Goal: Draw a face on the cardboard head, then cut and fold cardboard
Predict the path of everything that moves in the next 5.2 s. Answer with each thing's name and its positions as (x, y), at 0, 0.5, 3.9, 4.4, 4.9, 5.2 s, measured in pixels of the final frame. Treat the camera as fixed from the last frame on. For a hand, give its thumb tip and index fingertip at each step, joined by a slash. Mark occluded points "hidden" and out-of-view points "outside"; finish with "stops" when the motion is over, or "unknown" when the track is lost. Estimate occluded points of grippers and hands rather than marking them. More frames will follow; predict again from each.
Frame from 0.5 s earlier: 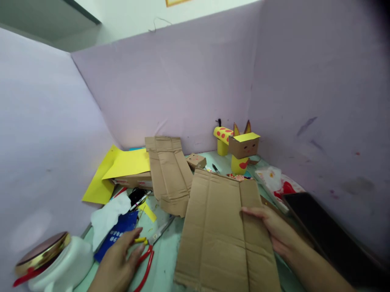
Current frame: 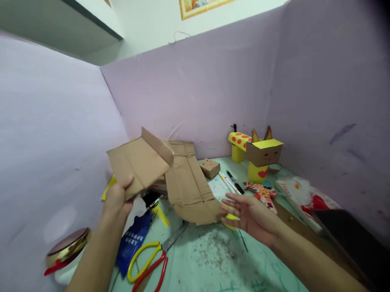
large flattened printed cardboard box: (189, 185) (189, 184) (255, 254) (260, 255) (265, 232) (259, 201)
scissors with red and yellow handles: (155, 255) (155, 255) hidden hidden hidden (166, 261)
right hand: (227, 194)/(226, 194) (207, 215)/(204, 220) outside/(283, 270) outside/(286, 266) (325, 285)/(299, 269) (333, 249)/(288, 227)

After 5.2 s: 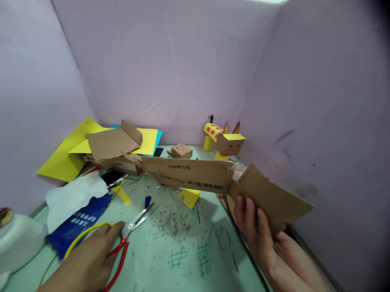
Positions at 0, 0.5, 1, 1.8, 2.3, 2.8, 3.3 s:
large flattened printed cardboard box: (219, 178) (213, 203) (194, 224) (180, 222) (180, 220) (184, 223) (191, 223)
scissors with red and yellow handles: (122, 237) (104, 234) stops
left hand: (113, 246)/(124, 227) (182, 192)/(188, 176) (213, 181)/(205, 188) (200, 186)/(192, 184) (205, 186)/(196, 188) (215, 222)/(208, 204) (221, 197)/(216, 205)

